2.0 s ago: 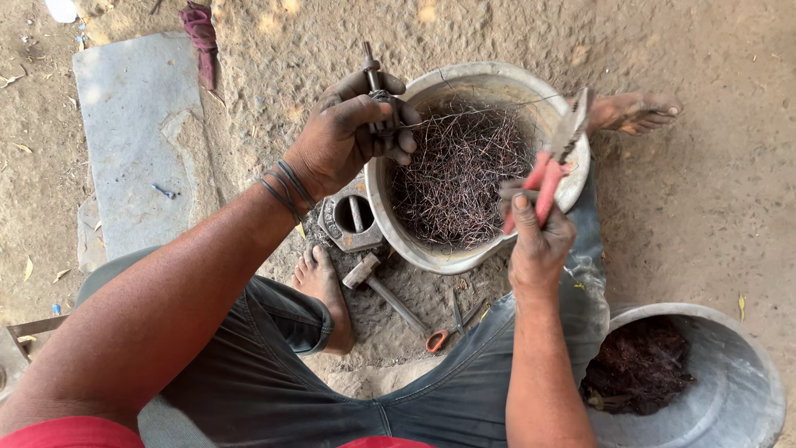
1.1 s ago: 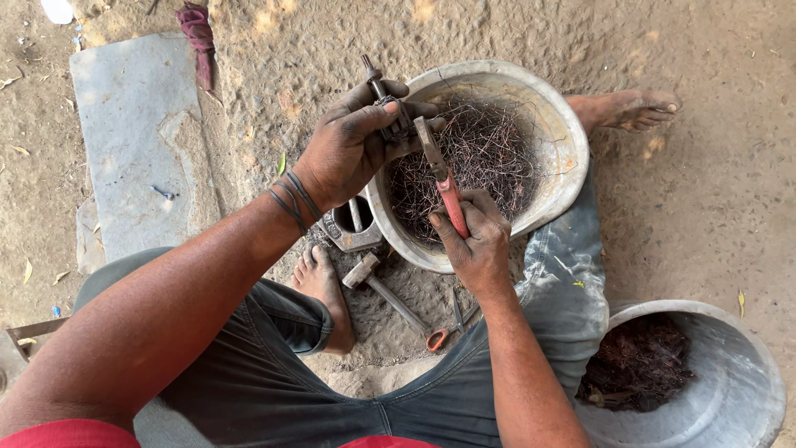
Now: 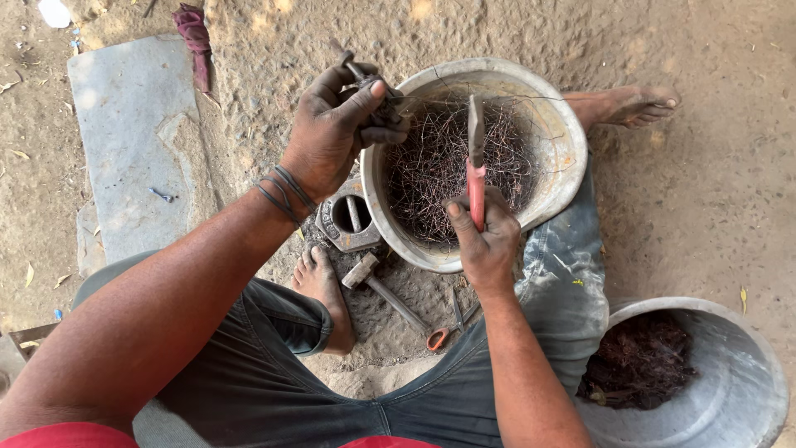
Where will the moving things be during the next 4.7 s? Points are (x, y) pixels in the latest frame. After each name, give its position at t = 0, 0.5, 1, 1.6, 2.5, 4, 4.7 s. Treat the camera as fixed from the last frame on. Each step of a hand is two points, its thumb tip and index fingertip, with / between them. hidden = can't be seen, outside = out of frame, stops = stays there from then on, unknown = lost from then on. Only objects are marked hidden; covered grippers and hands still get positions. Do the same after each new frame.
red-handled pliers: (475, 163) (493, 159) (511, 164) (536, 163) (539, 176) (606, 157) (611, 156)
small motor armature with metal shaft: (378, 97) (377, 95) (384, 115) (410, 157) (385, 135) (373, 116) (363, 97)
left hand: (372, 87)/(374, 76) (368, 95)/(379, 73) (377, 103)/(400, 83) (423, 175)/(433, 152) (423, 167)/(389, 128) (382, 131)/(382, 108) (380, 114)/(358, 85)
right hand: (452, 204)/(451, 205) (467, 198)/(468, 201) (476, 199)/(483, 201) (495, 198)/(492, 202) (495, 211)/(500, 202) (560, 190)/(555, 185) (566, 178)/(565, 173)

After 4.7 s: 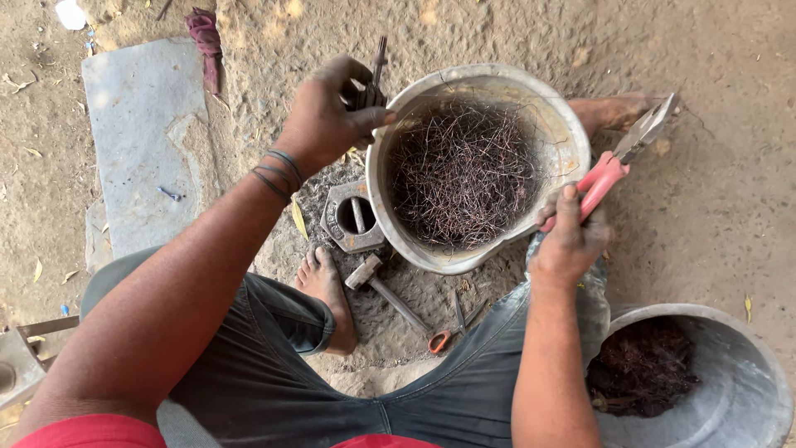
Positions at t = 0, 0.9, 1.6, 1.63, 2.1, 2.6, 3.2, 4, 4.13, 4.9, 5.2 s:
red-handled pliers: (614, 162) (653, 183) (528, 165) (529, 164) (420, 208) (470, 176) (577, 161) (584, 157) (574, 159) (469, 195) (442, 204)
small motor armature with metal shaft: (369, 100) (228, 7) (426, 159) (420, 155) (412, 131) (413, 132) (400, 90) hidden hidden (393, 149) (389, 150)
left hand: (386, 117)/(365, 88) outside (446, 176)/(452, 134) (443, 172)/(447, 140) (429, 108)/(437, 112) (428, 110)/(439, 52) (396, 84)/(416, 48) (406, 186)/(416, 165) (404, 180)/(412, 167) (351, 68)/(434, 121) (376, 95)/(424, 122)
right hand: (569, 183)/(569, 178) (615, 189)/(599, 204) (501, 206)/(494, 214) (503, 205)/(496, 207) (429, 233)/(429, 250) (473, 207)/(466, 220) (561, 211)/(549, 199) (557, 197)/(539, 201) (546, 194)/(530, 200) (456, 231)/(450, 219) (435, 235)/(438, 217)

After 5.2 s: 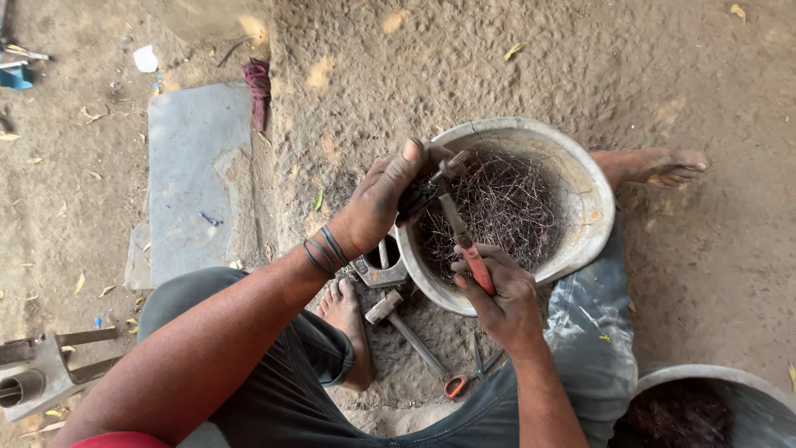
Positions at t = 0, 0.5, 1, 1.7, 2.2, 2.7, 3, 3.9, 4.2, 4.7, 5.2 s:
red-handled pliers: (466, 245) (471, 239) (475, 233) (514, 219) (547, 219) (585, 215) (520, 216) (491, 226) (503, 220) (564, 215) (527, 221)
small motor armature with metal shaft: (419, 193) (435, 182) (415, 162) (413, 167) (430, 182) (437, 157) (435, 163) (418, 155) (402, 139) (419, 161) (370, 109)
left hand: (412, 144)/(453, 168) (449, 177)/(455, 163) (410, 139)/(432, 142) (401, 138)/(437, 131) (458, 214)/(426, 185) (419, 160)/(438, 135) (433, 163)/(437, 140) (436, 160)/(422, 138) (401, 126)/(409, 109) (443, 180)/(420, 153) (363, 99)/(365, 91)
right hand: (458, 276)/(461, 258) (462, 269)/(469, 261) (466, 268)/(478, 268) (491, 251)/(495, 258) (517, 247)/(516, 239) (557, 238)/(542, 246) (501, 244)/(497, 232) (472, 263)/(477, 263) (486, 253)/(486, 260) (531, 251)/(519, 253) (510, 252)/(516, 254)

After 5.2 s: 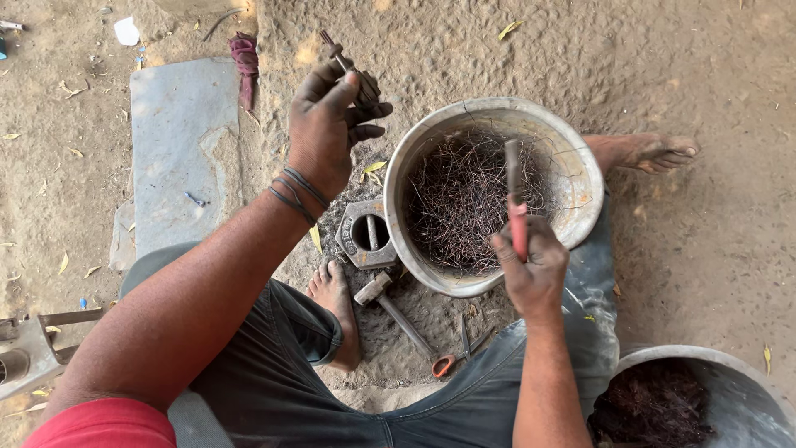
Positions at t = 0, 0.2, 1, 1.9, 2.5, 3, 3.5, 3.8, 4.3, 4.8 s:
red-handled pliers: (516, 203) (551, 193) (581, 196) (456, 204) (510, 196) (501, 200) (483, 240) (463, 212) (473, 209) (533, 199)
small motor armature with metal shaft: (358, 85) (364, 87) (354, 75) (418, 145) (420, 159) (382, 133) (402, 202) (405, 160) (428, 186) (434, 173)
left hand: (351, 74)/(354, 66) (347, 76)/(358, 58) (372, 79)/(348, 59) (437, 157)/(417, 129) (412, 153)/(431, 137) (407, 118)/(395, 121) (428, 194)/(443, 197) (426, 153)/(419, 164) (442, 192)/(437, 185) (468, 179)/(466, 169)
right hand: (499, 234)/(504, 236) (523, 222)/(521, 227) (545, 229)/(541, 224) (443, 248)/(446, 243) (493, 237)/(485, 239) (484, 237)/(481, 243) (486, 300)/(489, 303) (460, 252)/(478, 261) (467, 242)/(470, 249) (518, 224)/(517, 220)

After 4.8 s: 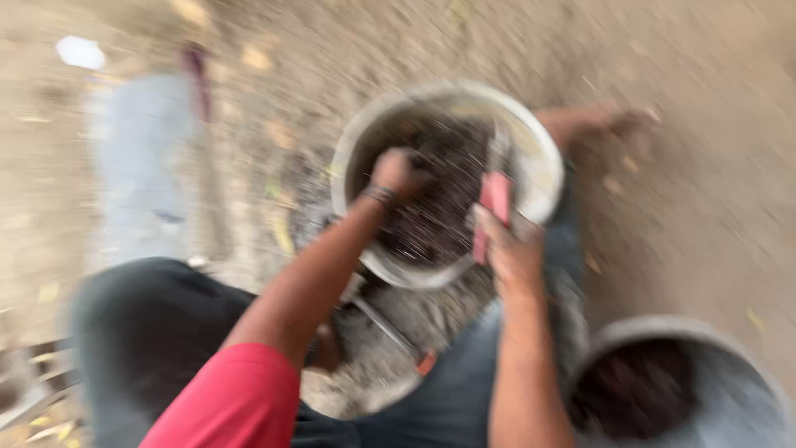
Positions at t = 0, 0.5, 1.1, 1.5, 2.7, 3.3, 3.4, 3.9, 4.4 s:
red-handled pliers: (495, 184) (530, 162) (477, 195) (439, 208) (425, 209) (420, 208) (422, 205) (451, 195) (480, 193)
small motor armature with metal shaft: (392, 168) (393, 151) (378, 139) (376, 154) (377, 157) (381, 144) (376, 141) (340, 129) (336, 113)
left hand: (435, 170)/(432, 159) (411, 176)/(408, 166) (372, 170)/(389, 122) (372, 182)/(399, 132) (372, 182)/(390, 138) (379, 161)/(390, 120) (375, 155)/(381, 122) (331, 112)/(357, 97) (384, 171)/(388, 151)
right hand: (482, 211)/(482, 207) (511, 195)/(506, 190) (456, 226)/(454, 230) (419, 235)/(426, 230) (421, 240)/(431, 220) (408, 244)/(406, 237) (406, 240)/(415, 236) (428, 227)/(440, 237) (454, 220)/(465, 196)

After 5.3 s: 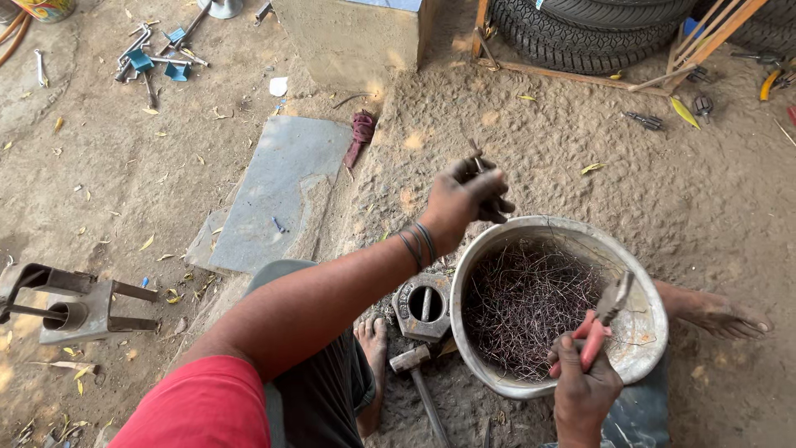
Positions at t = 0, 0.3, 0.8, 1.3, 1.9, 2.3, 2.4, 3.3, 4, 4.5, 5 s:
red-handled pliers: (597, 322) (618, 325) (616, 324) (541, 313) (558, 315) (575, 318) (578, 319) (528, 309) (576, 316) (523, 312) (536, 318)
small motor armature with metal shaft: (488, 189) (508, 233) (507, 209) (514, 231) (520, 263) (497, 213) (503, 218) (504, 236) (502, 247) (504, 245) (503, 261)
left hand: (497, 173)/(496, 170) (511, 221)/(526, 221) (517, 209)/(521, 191) (512, 227)/(527, 212) (522, 269)/(537, 244) (510, 216)/(506, 207) (507, 217)/(511, 208) (503, 239)/(516, 223) (509, 252)/(518, 238) (511, 258)/(519, 234) (514, 287)/(505, 253)
right hand: (567, 337)/(569, 330) (586, 337)/(577, 341) (581, 334)/(575, 339) (514, 329)/(526, 311) (525, 329)/(527, 341) (541, 335)/(536, 336) (546, 334)/(539, 335) (507, 329)/(515, 317) (543, 335)/(543, 336) (504, 338)/(510, 328) (509, 340)/(516, 345)

